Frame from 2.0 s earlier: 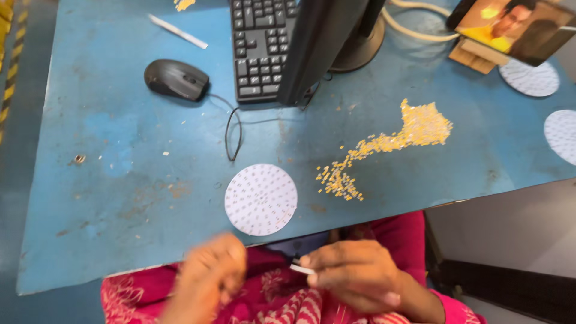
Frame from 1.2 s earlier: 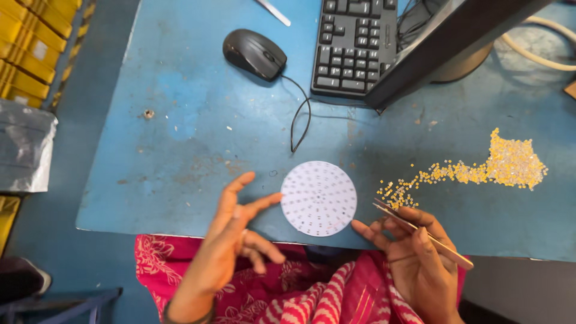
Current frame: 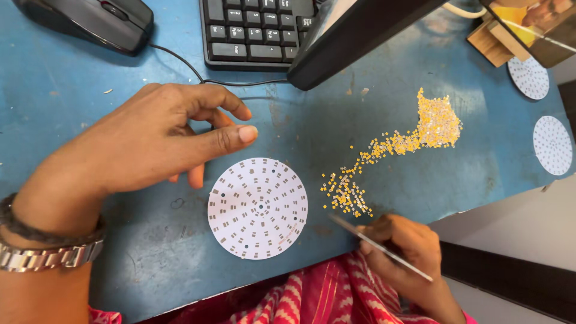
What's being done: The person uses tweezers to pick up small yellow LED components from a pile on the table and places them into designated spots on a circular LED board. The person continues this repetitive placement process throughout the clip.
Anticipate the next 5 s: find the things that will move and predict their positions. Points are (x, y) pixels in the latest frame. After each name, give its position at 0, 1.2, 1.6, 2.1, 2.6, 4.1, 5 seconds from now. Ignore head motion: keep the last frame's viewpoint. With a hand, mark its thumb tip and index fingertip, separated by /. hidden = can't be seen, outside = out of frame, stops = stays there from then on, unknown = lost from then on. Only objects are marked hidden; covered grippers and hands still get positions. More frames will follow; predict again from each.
metal tweezers: (382, 248) (342, 254) (330, 247) (326, 248) (359, 228) (325, 270) (324, 254)
tiny yellow LED chip: hidden (286, 226) (269, 218) (270, 220) (272, 233) stops
left hand: (252, 136)/(238, 122) (269, 131)/(276, 135) (262, 131)/(269, 136) (250, 135)/(267, 133) (248, 143)/(273, 135) (248, 148)/(268, 138) (267, 151)/(279, 139)
right hand: (361, 240)/(375, 241) (325, 244)/(337, 245) (314, 239)/(324, 236) (308, 240)/(320, 236) (346, 216)/(355, 213) (308, 259)/(313, 254) (304, 246)/(313, 238)

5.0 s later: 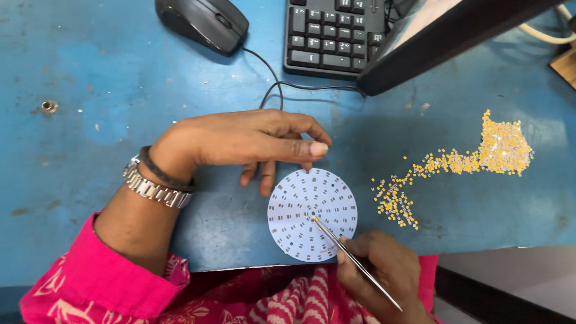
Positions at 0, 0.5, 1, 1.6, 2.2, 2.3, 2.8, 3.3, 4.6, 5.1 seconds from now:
metal tweezers: (358, 264) (354, 258) (406, 234) (372, 246) (365, 240) (365, 239) (433, 229) (420, 236) (381, 230) (441, 223)
tiny yellow LED chip: hidden hidden hidden (316, 211) (299, 212) (298, 211) (300, 216) stops
left hand: (322, 150)/(331, 144) (327, 154)/(334, 147) (310, 160)/(319, 151) (331, 166)/(339, 155) (346, 169)/(346, 159) (346, 170)/(347, 158) (325, 173)/(332, 157) (319, 175)/(324, 161) (352, 174)/(349, 165) (334, 174)/(341, 160)
right hand: (339, 252)/(349, 245) (338, 243)/(345, 241) (388, 216)/(399, 215) (352, 236)/(361, 232) (345, 237)/(352, 227) (344, 237)/(353, 227) (415, 209)/(424, 213) (395, 216)/(409, 220) (362, 238)/(366, 223) (412, 209)/(427, 204)

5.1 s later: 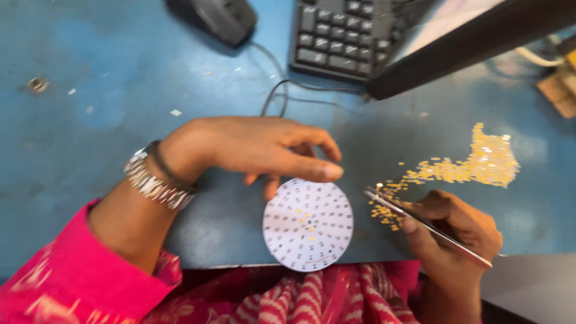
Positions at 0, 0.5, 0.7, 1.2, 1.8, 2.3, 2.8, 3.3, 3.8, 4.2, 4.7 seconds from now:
metal tweezers: (428, 229) (404, 250) (402, 250) (380, 271) (347, 282) (347, 280) (345, 279) (357, 276) (408, 267) (414, 239) (427, 240)
round white LED board: (308, 223) (308, 223) (308, 223) (311, 231) (313, 234) (310, 232) (310, 232) (310, 232) (299, 231) (300, 212) (300, 194)
left hand: (332, 175)/(336, 162) (310, 169)/(310, 153) (301, 169)/(310, 153) (311, 170)/(311, 160) (318, 179)/(313, 143) (321, 181)/(313, 138) (324, 179)/(315, 138) (320, 179)/(312, 139) (284, 165)/(306, 139) (277, 135)/(311, 111) (281, 108)/(301, 93)
right hand: (402, 214)/(416, 210) (386, 231)/(398, 234) (385, 232)/(396, 236) (362, 256)/(370, 258) (331, 263)/(343, 265) (329, 261)/(343, 264) (328, 260)/(342, 264) (341, 261)/(353, 263) (412, 262)/(403, 266) (420, 231)/(410, 244) (421, 233)/(418, 233)

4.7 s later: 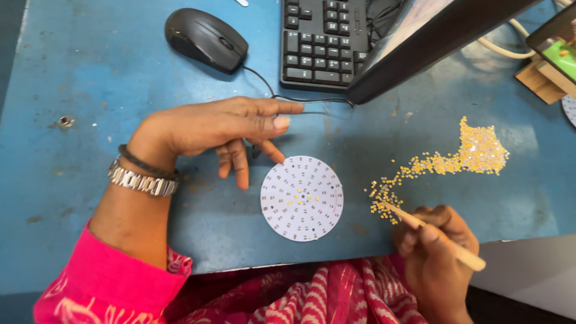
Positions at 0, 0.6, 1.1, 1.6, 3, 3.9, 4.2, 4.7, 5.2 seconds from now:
metal tweezers: (433, 235) (411, 257) (407, 261) (405, 260) (393, 258) (405, 261) (405, 259) (416, 260) (376, 266)
round white LED board: (301, 198) (305, 204) (308, 207) (308, 207) (308, 207) (310, 217) stops
left hand: (277, 121)/(295, 107) (278, 135)/(301, 122) (279, 139)/(302, 129) (278, 138)/(301, 128) (294, 143)/(315, 130) (285, 157)/(311, 144) (288, 153)/(307, 142) stops
right hand: (426, 228)/(423, 229) (392, 241)/(407, 245) (389, 248)/(403, 248) (386, 248)/(400, 247) (373, 247)/(383, 246) (390, 244)/(401, 245) (391, 243)/(402, 244) (400, 241)/(410, 243) (357, 253)/(365, 252)

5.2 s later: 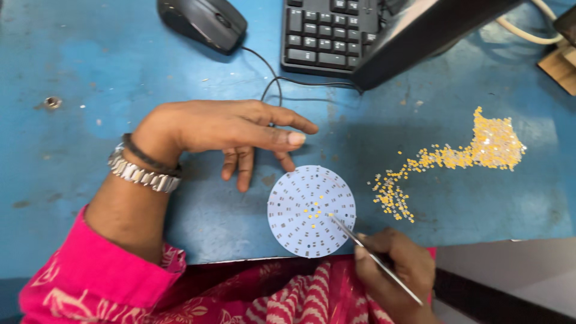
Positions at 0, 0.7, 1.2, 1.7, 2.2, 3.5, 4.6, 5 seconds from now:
metal tweezers: (376, 260) (366, 238) (422, 257) (402, 249) (404, 250) (416, 231) (366, 265) (367, 274)
left hand: (289, 140)/(311, 128) (304, 142)/(320, 125) (288, 143)/(307, 130) (289, 143)/(309, 131) (286, 144)/(307, 129) (288, 145)/(305, 130) (297, 144)/(312, 127) (304, 144)/(315, 126)
right hand: (358, 246)/(366, 245) (345, 232)/(351, 225) (404, 238)/(411, 238) (389, 236)/(401, 237) (390, 236)/(403, 236) (400, 213)/(409, 215) (347, 254)/(363, 254) (350, 259)/(360, 256)

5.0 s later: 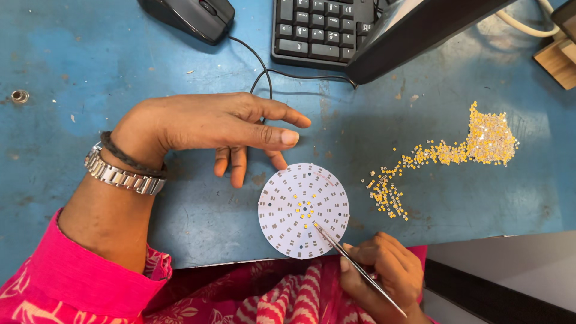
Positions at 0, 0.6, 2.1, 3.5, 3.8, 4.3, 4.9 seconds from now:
metal tweezers: (360, 270) (431, 229) (382, 245) (384, 232) (378, 229) (411, 238) (405, 236)
left hand: (297, 140)/(308, 121) (279, 142)/(298, 124) (290, 143)/(304, 122) (291, 143)/(304, 123) (295, 144)/(307, 123) (290, 144)/(304, 123) (286, 144)/(301, 124)
right hand: (344, 255)/(353, 253) (420, 209)/(430, 212) (361, 243)/(376, 238) (365, 237)/(375, 229) (358, 234)/(367, 222) (388, 236)/(401, 229) (382, 236)/(395, 226)

